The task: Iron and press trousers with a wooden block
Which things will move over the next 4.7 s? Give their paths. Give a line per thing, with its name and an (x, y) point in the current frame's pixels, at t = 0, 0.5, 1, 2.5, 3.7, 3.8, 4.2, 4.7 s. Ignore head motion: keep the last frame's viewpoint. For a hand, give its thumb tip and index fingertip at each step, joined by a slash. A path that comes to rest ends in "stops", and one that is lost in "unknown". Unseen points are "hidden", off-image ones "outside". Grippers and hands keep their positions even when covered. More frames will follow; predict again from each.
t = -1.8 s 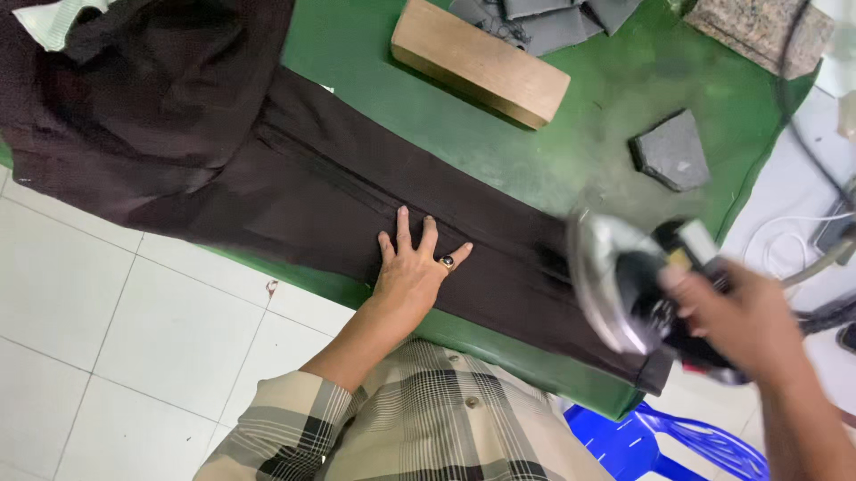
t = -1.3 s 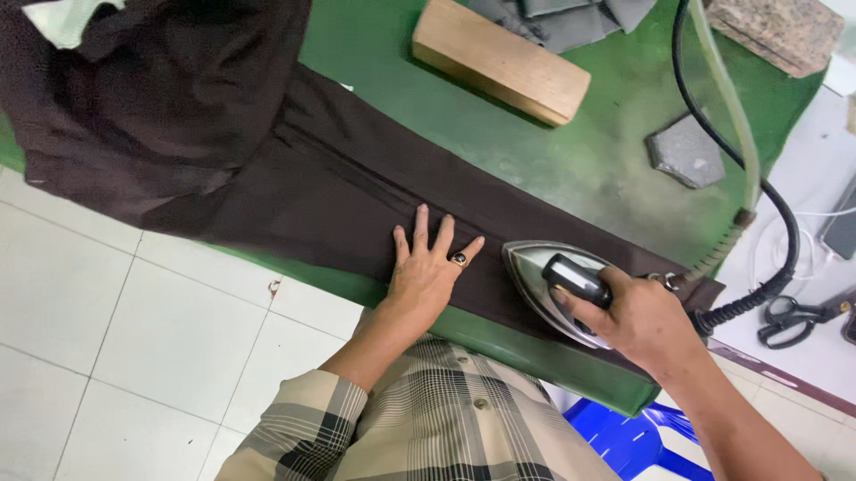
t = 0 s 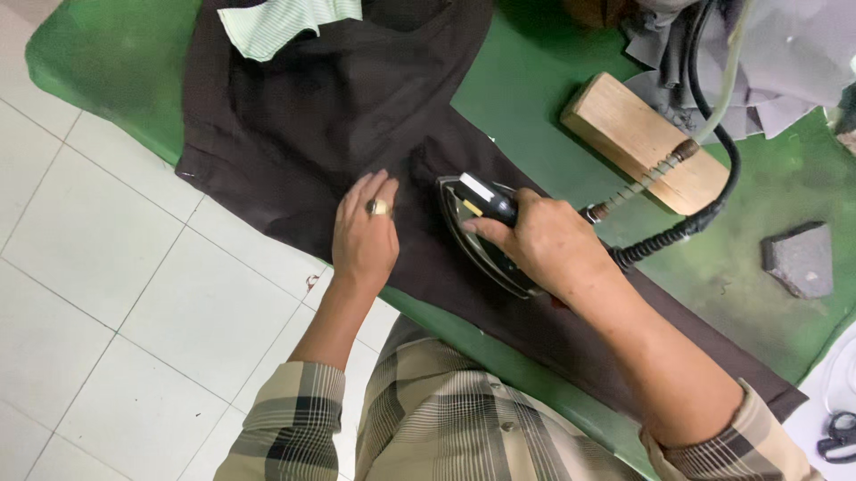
steam iron with black handle: (502, 234) (504, 243) (548, 304) (719, 400) (832, 460) (802, 449) (646, 366) (526, 267)
left hand: (390, 211)/(398, 187) (370, 236)/(358, 211) (392, 204)/(398, 149) (461, 282)/(439, 250) (488, 356)/(487, 345) (453, 319)/(438, 300) (435, 297)/(396, 261) (411, 313)/(378, 280)
right hand: (476, 232)/(517, 226) (470, 229)/(514, 223) (542, 283)/(585, 290) (643, 381)/(690, 387) (597, 351)/(627, 336) (577, 334)/(610, 322) (509, 277)/(551, 264) (437, 210)/(484, 198)

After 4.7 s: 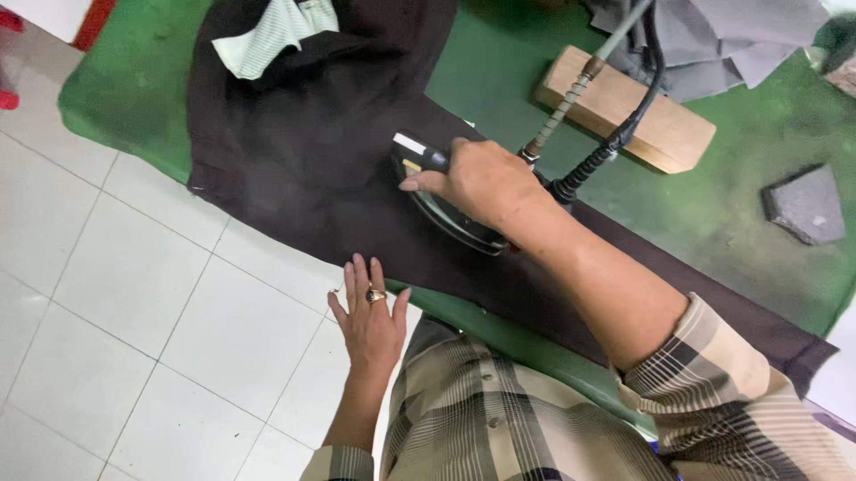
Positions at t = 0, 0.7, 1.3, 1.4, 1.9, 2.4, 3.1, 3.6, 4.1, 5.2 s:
steam iron with black handle: (455, 194) (692, 354) (807, 380) outside outside outside outside stops
wooden block: (626, 110) (626, 110) (626, 110) (626, 110) (620, 110) (455, 197) (528, 226) (484, 207) (713, 342) (714, 169)
left hand: (409, 297)/(375, 269) (454, 285)/(425, 254) (587, 159)/(613, 107) (602, 146)/(652, 80) (590, 134)/(634, 89) (426, 224)/(463, 183) (457, 265)/(445, 234) (432, 278)/(418, 251) (602, 345)/(619, 295) (359, 257)/(357, 283)
right hand: (410, 186)/(459, 174) (691, 380)/(735, 380) (834, 361)/(853, 385) outside outside outside (546, 283)/(551, 251) (507, 261)/(507, 230) (727, 398)/(743, 365) (491, 147)/(498, 128)

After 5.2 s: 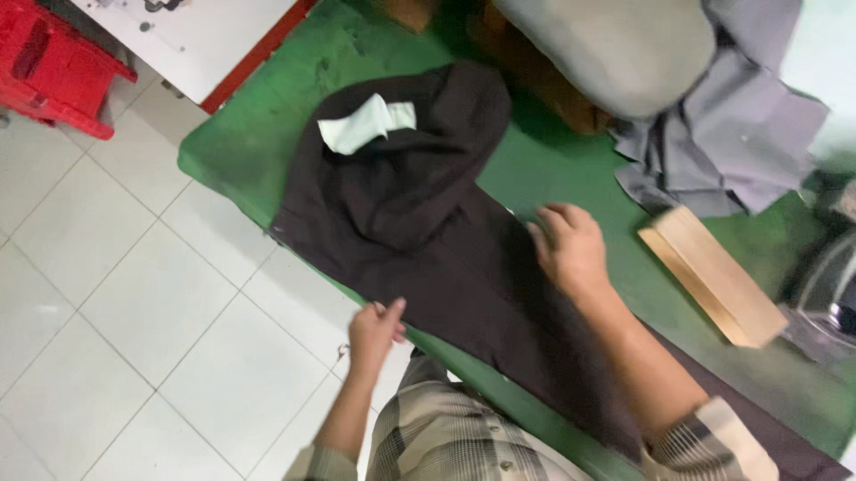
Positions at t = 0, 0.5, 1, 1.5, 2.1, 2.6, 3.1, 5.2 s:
dark brown trousers: (468, 274) (380, 227) (483, 191) (494, 247) (511, 224) (540, 223) (438, 209) hidden
left hand: (401, 306)/(395, 330) (261, 246)/(258, 247) (441, 5)/(422, 18) (354, 273)/(332, 274) (455, 179)/(448, 155) (399, 256)/(409, 227) (291, 42)/(286, 51) (413, 256)/(421, 248)
right hand: (533, 228)/(541, 214) (506, 137)/(519, 143) (779, 213)/(778, 214) (595, 443)/(600, 473) outside outside outside unknown

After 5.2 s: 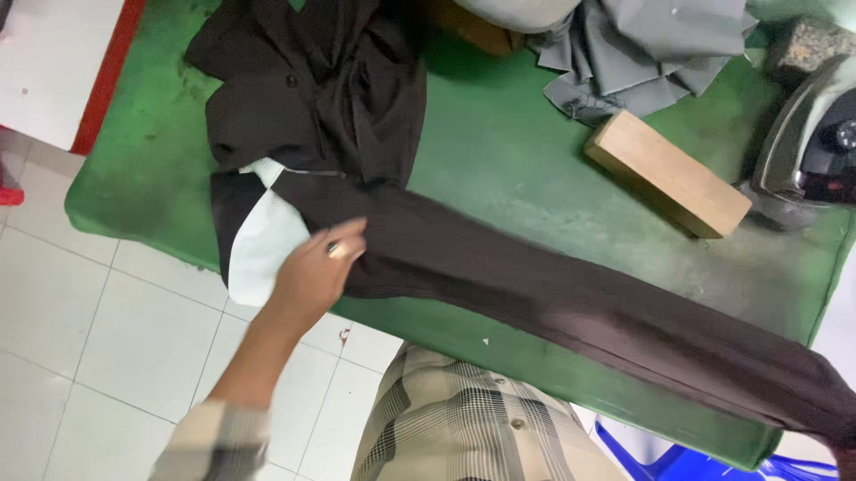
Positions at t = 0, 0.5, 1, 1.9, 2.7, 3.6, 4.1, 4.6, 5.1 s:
dark brown trousers: hidden (394, 250) (392, 80) (357, 205) (356, 205) (352, 197) (363, 200) (364, 194) (354, 199)
left hand: (356, 259)/(362, 247) (291, 214)/(288, 212) (110, 128)/(123, 118) (246, 252)/(255, 230) (545, 251)/(546, 246) (457, 220)/(457, 190) (465, 189)/(456, 190) (312, 211)/(304, 208) (223, 215)/(221, 233)

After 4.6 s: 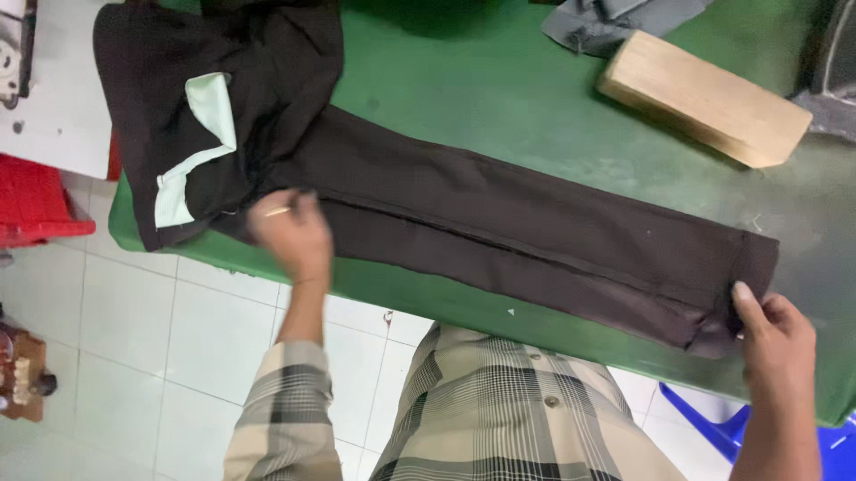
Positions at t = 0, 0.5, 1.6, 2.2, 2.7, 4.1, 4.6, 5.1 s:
dark brown trousers: (354, 180) (351, 187) (398, 82) (324, 196) (348, 203) (377, 213) (367, 220) (367, 220)
left hand: (310, 205)/(302, 203) (235, 222)/(237, 239) (100, 94)/(96, 80) (208, 223)/(207, 251) (334, 165)/(331, 143) (622, 343)/(619, 315) (398, 293)/(351, 299) (599, 322)/(598, 297)
right hand: (742, 296)/(749, 332) (744, 316)/(741, 342) outside/(837, 201) (701, 282)/(714, 323) (723, 254)/(729, 297) (633, 363)/(633, 311) (630, 362)/(635, 305) (617, 353)/(614, 309)

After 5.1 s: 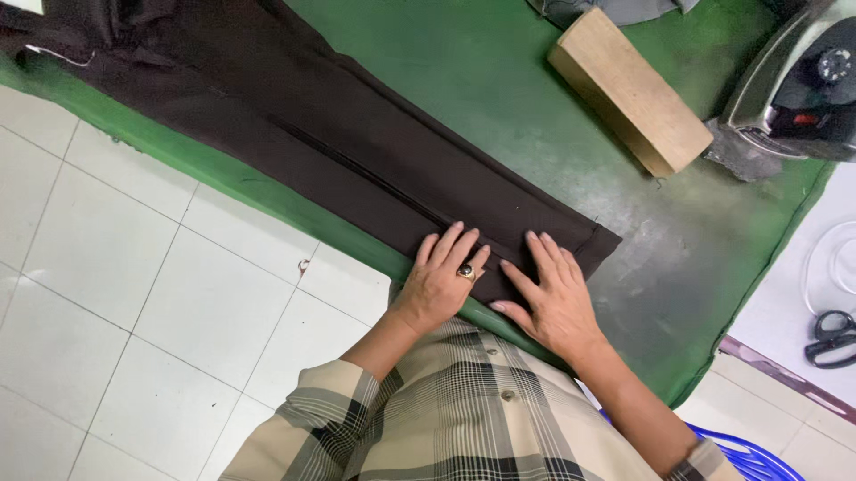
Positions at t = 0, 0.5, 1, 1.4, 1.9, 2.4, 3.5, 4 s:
left hand: (487, 278)/(492, 253) (471, 265)/(468, 236) (478, 272)/(493, 253) (479, 281)/(496, 259) (480, 284)/(496, 259) (445, 252)/(433, 214) (491, 296)/(515, 274) (487, 297)/(516, 272)
right hand: (495, 311)/(503, 269) (475, 283)/(476, 243) (497, 286)/(497, 258) (506, 266)/(514, 253) (525, 256)/(525, 252) (489, 302)/(483, 263) (540, 323)/(537, 294) unknown

